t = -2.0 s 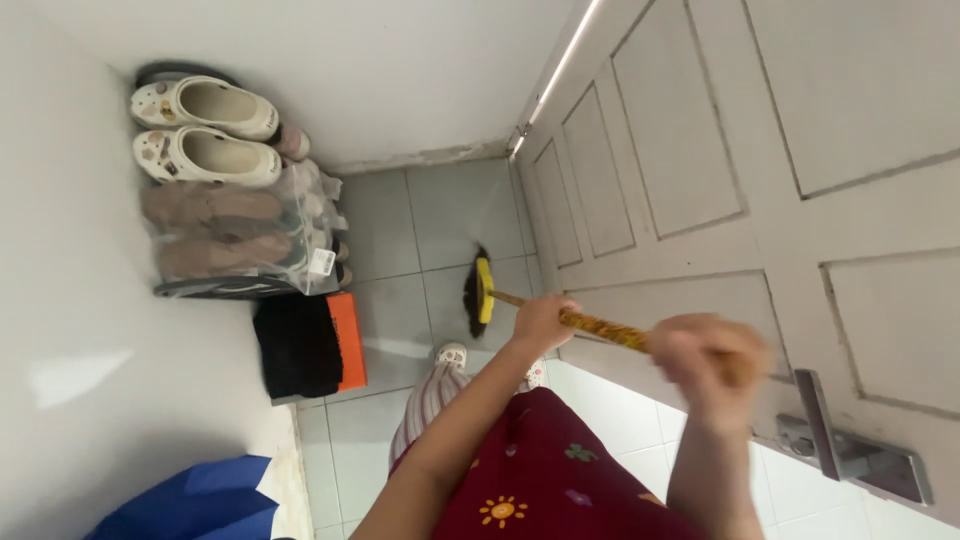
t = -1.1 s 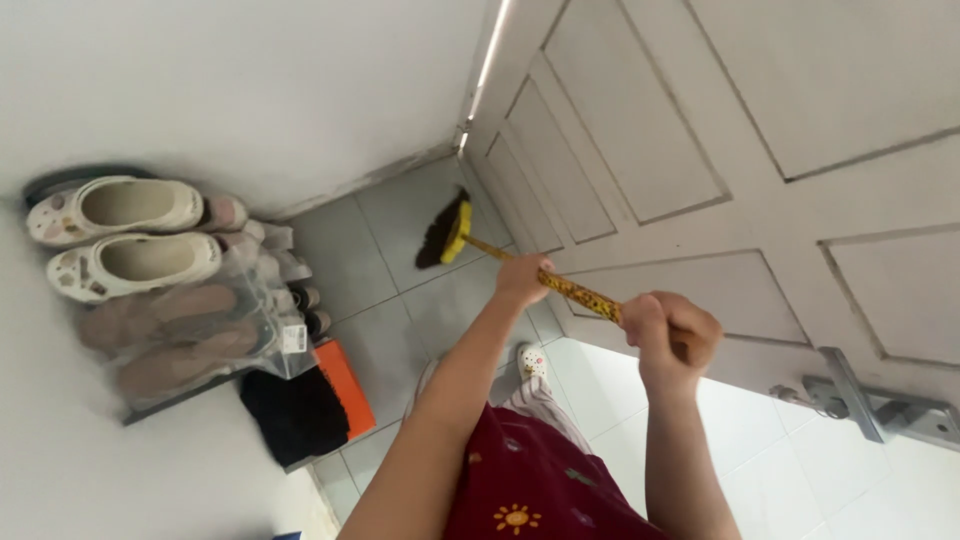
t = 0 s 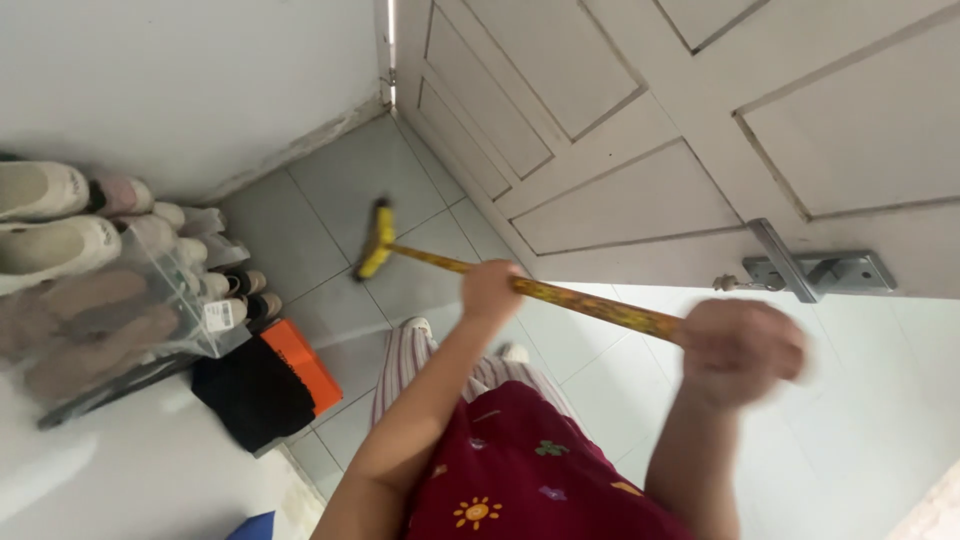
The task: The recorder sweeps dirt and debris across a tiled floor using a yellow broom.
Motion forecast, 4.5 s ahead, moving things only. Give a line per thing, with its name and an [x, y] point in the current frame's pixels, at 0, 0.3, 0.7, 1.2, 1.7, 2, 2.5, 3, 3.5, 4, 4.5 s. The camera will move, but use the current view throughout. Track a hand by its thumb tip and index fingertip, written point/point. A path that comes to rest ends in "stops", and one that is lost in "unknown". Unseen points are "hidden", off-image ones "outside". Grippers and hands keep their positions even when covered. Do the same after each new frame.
yellow broom with patterned handle: [525, 287] [537, 326] [702, 408] [816, 436] [804, 443] [796, 438] [766, 479] [674, 445] [680, 357] [668, 295] [609, 244]
white paneled door: [660, 120] [660, 120] [660, 120] [643, 88] [615, 120] [576, 155] [358, 18] stops
left hand: [514, 281]/[519, 281] [516, 304]/[519, 300] [659, 377]/[663, 380] [778, 283]/[823, 247] [751, 290]/[774, 267] [651, 359]/[677, 337] [703, 450]/[704, 426] [625, 422]/[633, 418] [631, 339]/[643, 334] [640, 350]/[643, 345] [568, 262]/[579, 260]
right hand: [761, 325]/[735, 352] [664, 364]/[669, 402] [839, 452]/[845, 493] [931, 382]/[907, 412] [937, 405]/[912, 428] [893, 376]/[874, 403] outside [810, 526]/[794, 511] [890, 483]/[872, 495] [721, 280]/[715, 307] [763, 335]/[731, 358]

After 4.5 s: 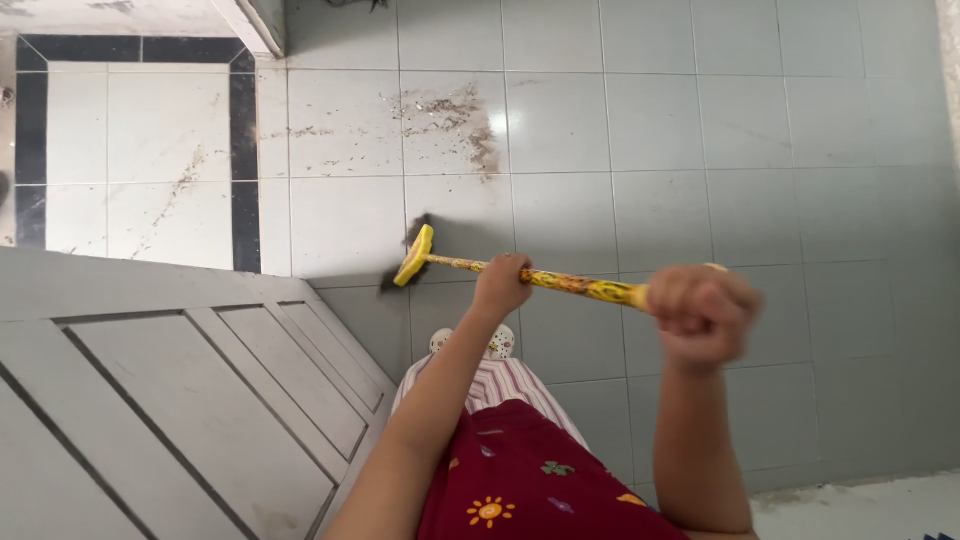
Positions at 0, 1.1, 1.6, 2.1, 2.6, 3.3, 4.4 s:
yellow broom with patterned handle: [534, 278] [587, 292] [603, 311] [581, 288] [639, 330] [577, 275] [589, 266]
left hand: [525, 281]/[528, 271] [575, 292]/[580, 279] [612, 311]/[612, 301] [552, 284]/[557, 273] [664, 291]/[657, 290] [553, 273]/[554, 253] [561, 269]/[564, 246]
right hand: [710, 289]/[710, 325] [830, 320]/[795, 314] [657, 326]/[645, 333] [793, 302]/[764, 312] [702, 296]/[692, 317] [758, 269]/[743, 308] [771, 254]/[751, 295]

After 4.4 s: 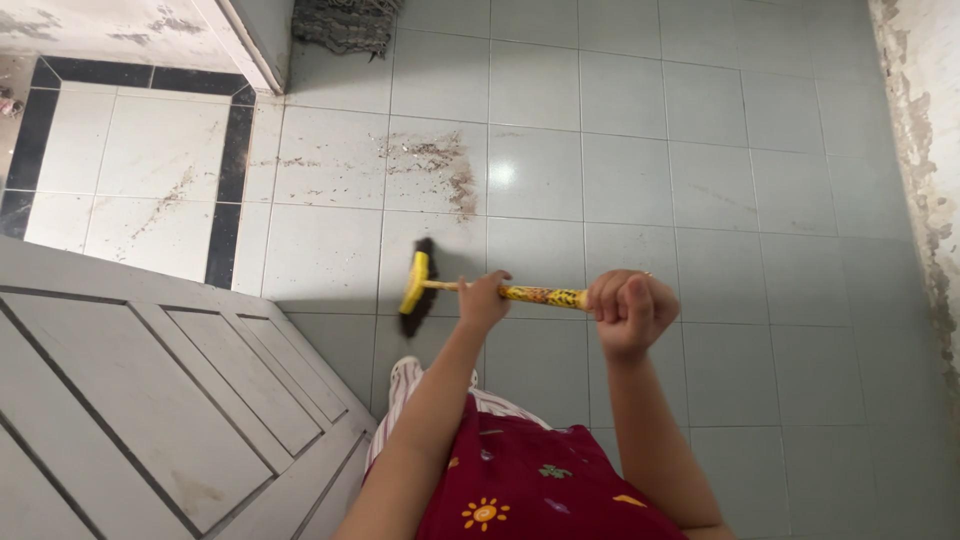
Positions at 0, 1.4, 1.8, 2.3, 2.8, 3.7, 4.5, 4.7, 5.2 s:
yellow broom with patterned handle: [513, 293] [483, 171] [529, 168] [467, 160] [565, 144] [545, 137] [482, 152] [525, 137] [532, 159]
left hand: [502, 300]/[508, 278] [486, 204]/[491, 189] [544, 213]/[551, 201] [470, 195]/[473, 185] [566, 189]/[571, 179] [538, 182]/[544, 166] [476, 190]/[480, 170] [517, 181]/[528, 161] [547, 202]/[544, 188]
right hand: [640, 277]/[631, 318] [607, 91]/[592, 143] [595, 52]/[585, 86] [567, 70]/[563, 118] outside/[658, 64] outside/[710, 50] [592, 57]/[588, 101] [694, 3]/[682, 60] [546, 63]/[551, 95]

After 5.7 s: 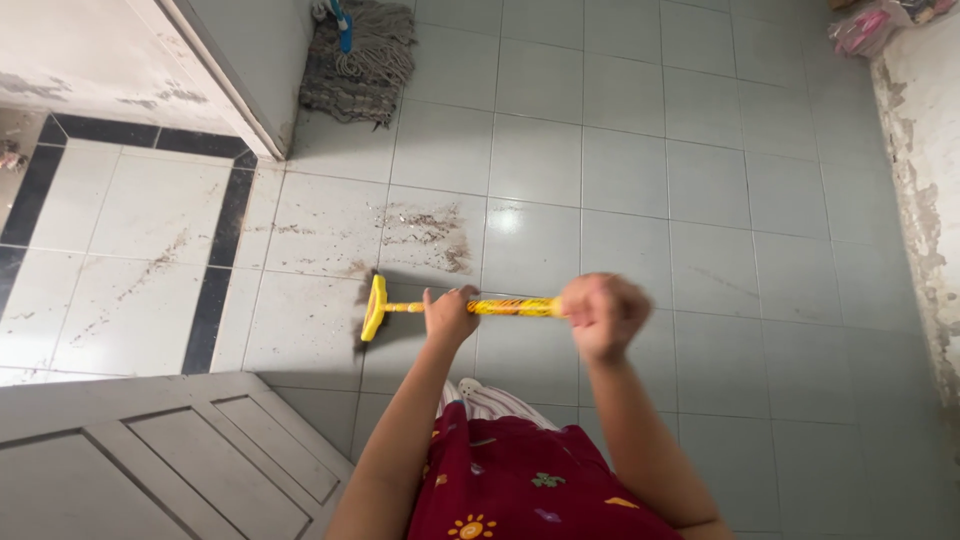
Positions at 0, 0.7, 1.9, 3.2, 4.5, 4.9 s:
yellow broom with patterned handle: [483, 306] [499, 259] [461, 232] [454, 211] [457, 200] [548, 185]
left hand: [468, 315]/[474, 297] [517, 282]/[518, 259] [481, 258]/[485, 251] [461, 240]/[464, 233] [455, 229]/[458, 223] [550, 225]/[559, 217]
right hand: [601, 283]/[596, 321] [500, 217]/[500, 232] [459, 167]/[465, 207] [516, 126]/[520, 171] [550, 113]/[546, 157] [638, 50]/[625, 99]

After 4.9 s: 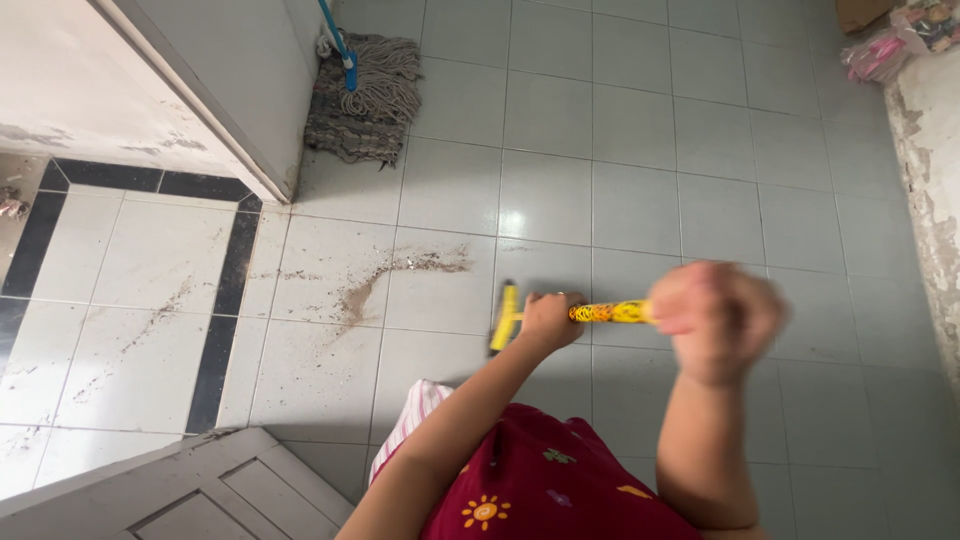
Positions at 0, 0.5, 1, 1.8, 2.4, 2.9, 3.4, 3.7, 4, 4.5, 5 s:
yellow broom with patterned handle: [582, 314] [515, 308] [591, 261] [524, 199] [543, 169] [496, 180] [509, 155] [515, 161] [491, 181] [506, 165] [511, 183]
left hand: [576, 320]/[584, 311] [503, 315]/[509, 300] [573, 278]/[582, 262] [529, 231]/[525, 229] [554, 211]/[555, 203] [503, 216]/[503, 208] [510, 196]/[509, 191] [552, 205]/[542, 208] [498, 215]/[495, 210] [505, 199]/[505, 192] [522, 212]/[519, 208]
right hand: [710, 270]/[689, 305] [614, 258]/[608, 300] [851, 181]/[808, 248] [590, 112]/[591, 157] [681, 41]/[665, 102] [556, 76]/[561, 121] outside/[650, 64] [518, 101]/[524, 121] [536, 80]/[543, 120] [658, 18]/[649, 78] [525, 104]/[535, 138]

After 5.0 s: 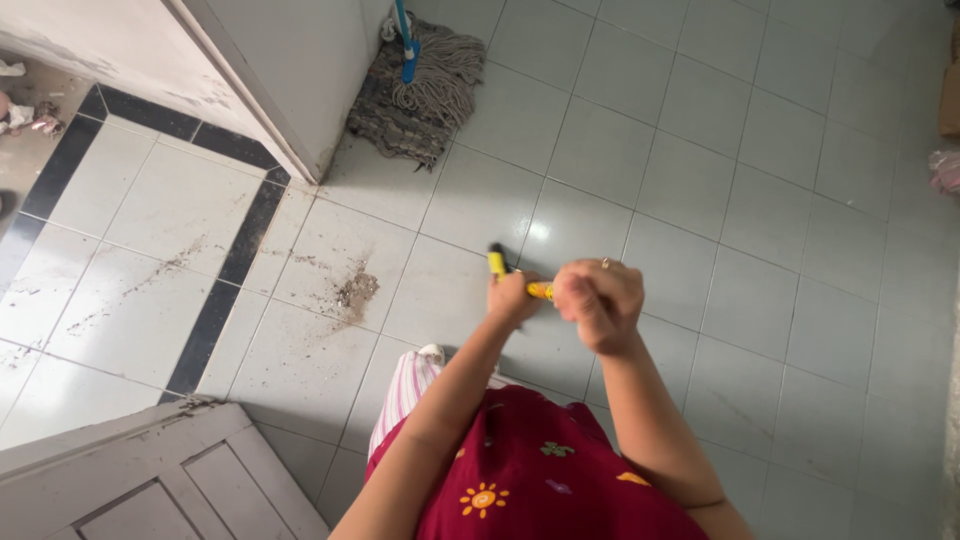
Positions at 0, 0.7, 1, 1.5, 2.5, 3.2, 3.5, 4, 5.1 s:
yellow broom with patterned handle: [537, 289] [561, 271] [533, 244] [451, 217] [493, 78] outside [361, 32] outside outside
left hand: [543, 294]/[542, 287] [559, 276]/[562, 269] [564, 277]/[555, 273] [459, 235]/[457, 233] [491, 124]/[489, 118] [428, 25]/[424, 47] [372, 72]/[369, 83] [436, 29]/[430, 49] [415, 35]/[410, 47]
right hand: [568, 276]/[571, 305] [727, 226]/[701, 287] [523, 227]/[530, 252] [535, 156]/[531, 201] outside outside outside outside outside

